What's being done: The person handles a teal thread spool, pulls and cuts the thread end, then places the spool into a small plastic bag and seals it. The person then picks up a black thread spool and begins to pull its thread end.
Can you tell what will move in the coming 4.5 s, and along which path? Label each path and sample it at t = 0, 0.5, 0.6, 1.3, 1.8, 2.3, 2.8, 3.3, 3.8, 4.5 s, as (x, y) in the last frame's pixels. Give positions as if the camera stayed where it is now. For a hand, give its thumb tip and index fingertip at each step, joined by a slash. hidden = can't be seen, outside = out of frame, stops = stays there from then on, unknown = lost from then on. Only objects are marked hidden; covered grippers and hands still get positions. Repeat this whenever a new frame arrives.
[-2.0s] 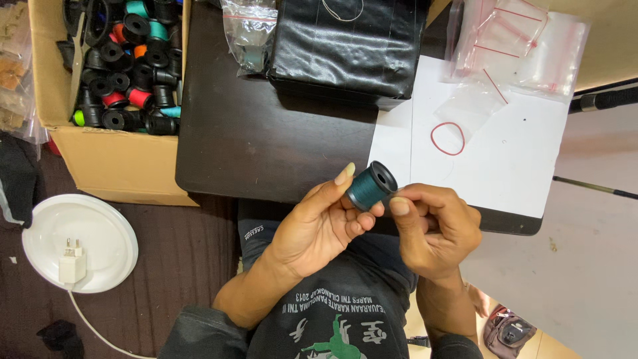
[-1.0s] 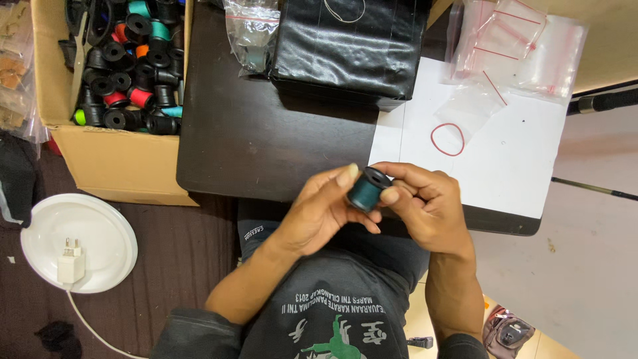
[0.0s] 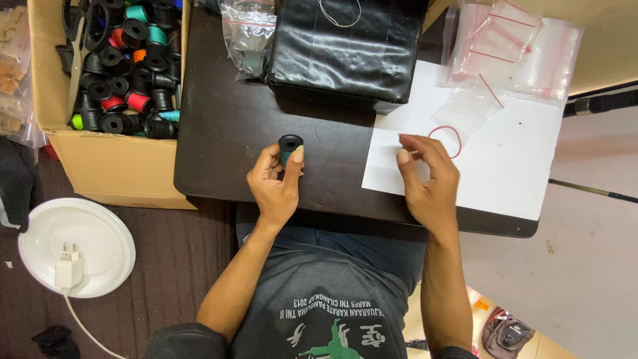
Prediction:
teal thread spool: (290, 150) (325, 175) (331, 186) (325, 169) (383, 178) (386, 176) (355, 166) (314, 169) (325, 180) (329, 190)
black-handled scissors: (77, 55) (77, 55) (77, 55) (77, 55) (224, 21) (227, 24) (219, 60) (424, 163) (384, 270) (375, 269)
left hand: (299, 150)/(294, 146) (338, 180)/(325, 167) (344, 192)/(331, 176) (340, 173)/(328, 161) (396, 182)/(386, 170) (406, 178)/(384, 185) (367, 171)/(354, 162) (324, 170)/(315, 165) (343, 183)/(326, 181) (345, 191)/(327, 185)
right hand: (403, 150)/(402, 135) (372, 171)/(368, 149) (361, 187)/(346, 149) (318, 135)/(316, 110) (268, 17)/outside outside (272, 72)/(246, 35) (393, 195)/(396, 159) (400, 307)/(358, 274) (385, 298)/(351, 270)

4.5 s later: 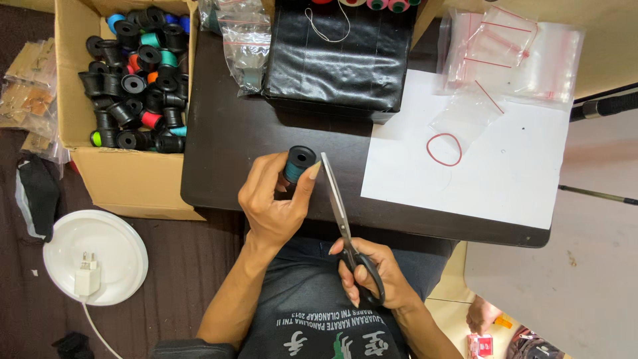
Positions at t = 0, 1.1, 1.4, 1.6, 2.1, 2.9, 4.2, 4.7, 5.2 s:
teal thread spool: (298, 165) (332, 161) (337, 164) (344, 167) (362, 168) (361, 167) (372, 156) (398, 144) (389, 143)
black-handled scissors: (348, 244) (460, 132) (449, 128) stops
left hand: (313, 165)/(298, 161) (328, 157)/(344, 158) (334, 162)/(349, 160) (341, 164)/(354, 163) (362, 173)/(369, 161) (362, 173)/(367, 157) (353, 158)/(359, 161) (351, 167)/(352, 165) (350, 166)/(351, 164)
right hand: (358, 274)/(331, 252) (446, 172)/(477, 142) (442, 168)/(475, 138) (440, 162)/(470, 139) (376, 176)/(384, 168) (384, 172)/(382, 170) (376, 158)/(372, 138) (390, 151)/(405, 132) (378, 155)/(401, 129)

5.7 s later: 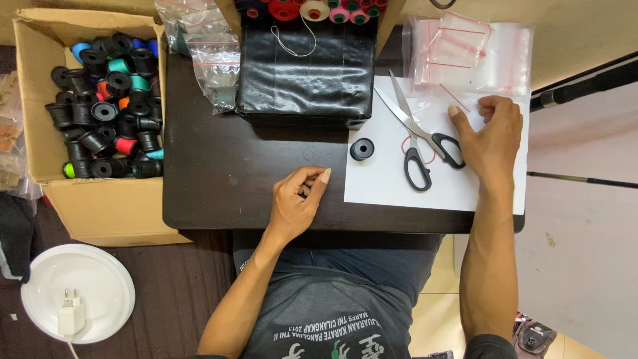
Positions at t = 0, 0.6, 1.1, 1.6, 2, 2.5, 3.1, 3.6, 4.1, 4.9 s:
small clear zip bag: (442, 109) (539, 61) (398, 97) (325, 93) (338, 68) (340, 73) (373, 32) (359, 19) (372, 4) (376, 33)
left hand: (325, 175)/(327, 171) (325, 176)/(327, 176) (325, 176)/(327, 177) (323, 172)/(326, 173) (323, 172)/(326, 174) (326, 176)/(326, 182) (398, 84)/(379, 27) (375, 25)/(346, 47) (372, 14)/(330, 36) (388, 46)/(371, 26)
right hand: (450, 113)/(479, 105) (561, 73)/(553, 68) (421, 94)/(414, 87) (345, 58)/(341, 58) (358, 37)/(336, 33) (365, 54)/(357, 53) (388, 13)/(396, 7) outside/(389, 8) outside/(422, 19) outside

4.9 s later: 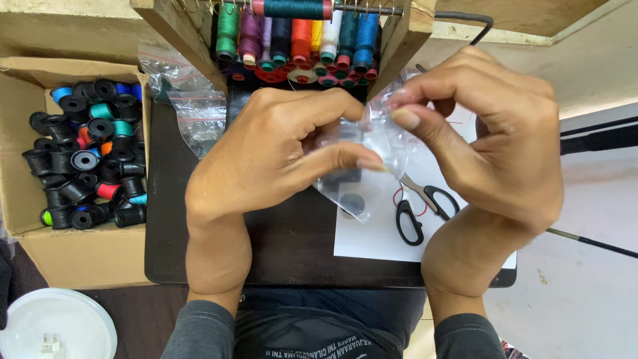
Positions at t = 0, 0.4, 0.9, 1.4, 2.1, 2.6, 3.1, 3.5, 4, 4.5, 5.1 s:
teal thread spool: (352, 204) (352, 204) (352, 204) (352, 204) (352, 204) (352, 204) (352, 204) (352, 204) (352, 204) (349, 203) (413, 179)
small clear zip bag: (364, 160) (379, 150) (370, 141) (363, 146) (356, 132) (347, 134) (346, 128) (333, 128) (334, 131) (343, 138) (342, 138)
left hand: (376, 161)/(360, 132) (376, 139)/(367, 132) (370, 132)/(373, 127) (360, 130)/(352, 124) (352, 131)/(317, 126) (402, 163)/(382, 66) (359, 125)/(365, 84) (350, 140)/(349, 79) (350, 153)/(349, 91) (351, 161)/(351, 105) (353, 162)/(344, 111)
right hand: (392, 109)/(399, 100) (422, 102)/(424, 120) (386, 139)/(393, 122) (389, 121)/(398, 112) (399, 129)/(405, 123) (373, 152)/(380, 149) (380, 152)/(378, 126) (475, 208)/(466, 177) (366, 222)/(370, 200) (339, 215)/(358, 185) (404, 200)/(431, 154)

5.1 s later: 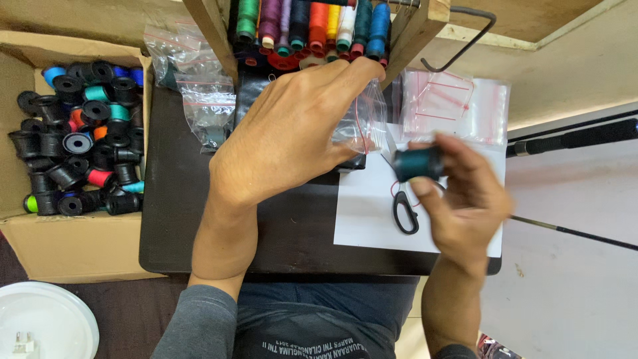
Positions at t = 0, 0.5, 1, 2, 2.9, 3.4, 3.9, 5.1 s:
teal thread spool: (419, 164) (384, 86) (367, 77) (378, 88) (366, 113) (371, 120) stops
small clear zip bag: (359, 120) (342, 102) (342, 94) (360, 103) (346, 115) (346, 128) (345, 126) (347, 135)
left hand: (366, 145)/(365, 92) (367, 128)/(358, 49) (368, 112)/(351, 52) (371, 124)/(374, 55) (359, 148)/(369, 85) (364, 109)/(367, 83) (370, 108)/(370, 87) (381, 102)/(373, 96)
right hand: (412, 182)/(437, 140) (375, 107)/(396, 52) (367, 105)/(389, 43) (386, 94)/(398, 77) (383, 116)/(378, 102) (387, 111)/(380, 104) (388, 109)/(378, 104) (384, 109)/(376, 100)

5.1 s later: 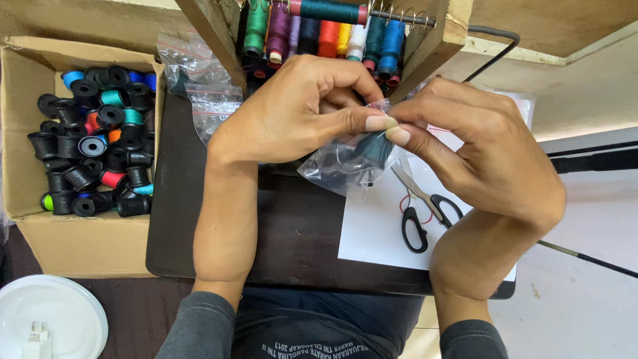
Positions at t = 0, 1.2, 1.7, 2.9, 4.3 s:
teal thread spool: (376, 145) (380, 129) (391, 120) (347, 144) (365, 140)
small clear zip bag: (351, 158) (369, 132) (380, 129) (354, 135) (382, 114)
left hand: (388, 127)/(381, 119) (386, 119)/(388, 92) (383, 121)/(371, 85) (378, 80)/(363, 87) (385, 96)/(371, 93)
right hand: (391, 133)/(384, 122) (366, 169)/(388, 89) (378, 130)/(381, 87) (370, 140)/(376, 66) (389, 108)/(420, 54)

